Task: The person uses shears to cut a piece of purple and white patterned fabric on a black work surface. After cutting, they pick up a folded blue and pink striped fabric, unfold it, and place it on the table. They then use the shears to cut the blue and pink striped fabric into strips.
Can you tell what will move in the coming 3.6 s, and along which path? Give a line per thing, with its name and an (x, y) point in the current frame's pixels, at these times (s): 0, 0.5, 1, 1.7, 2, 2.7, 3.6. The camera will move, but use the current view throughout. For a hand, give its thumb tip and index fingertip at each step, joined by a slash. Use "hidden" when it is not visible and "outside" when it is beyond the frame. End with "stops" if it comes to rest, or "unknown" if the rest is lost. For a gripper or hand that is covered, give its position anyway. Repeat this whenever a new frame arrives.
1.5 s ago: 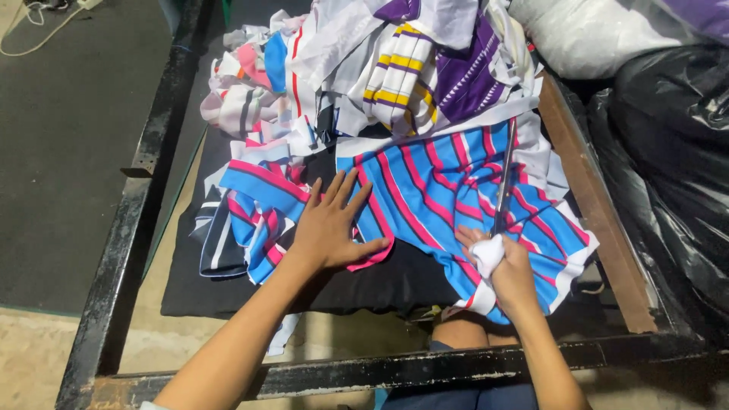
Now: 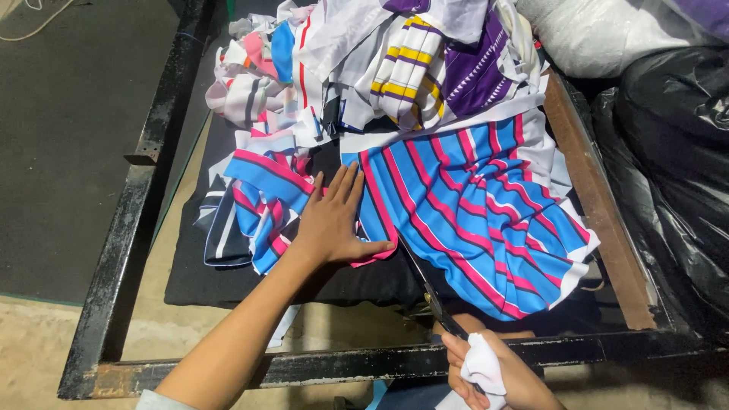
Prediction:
black shears with white cloth-wrapped handle: (435, 303) (434, 305) (434, 306) (429, 294) (428, 293) (423, 290) (423, 291)
right hand: (476, 340)/(469, 386) (525, 331)/(467, 399) (483, 337)/(451, 383) (428, 321)/(452, 360) (442, 326)/(444, 388) (421, 319)/(443, 377) (427, 321)/(442, 381)

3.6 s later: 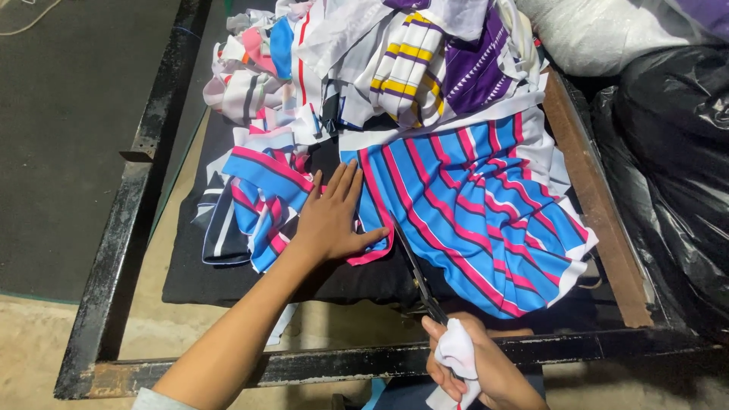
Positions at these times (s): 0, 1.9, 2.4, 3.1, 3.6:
right hand: (427, 317)/(442, 377) (414, 319)/(433, 376) (431, 337)/(434, 386) (413, 312)/(431, 362) (409, 310)/(431, 355)

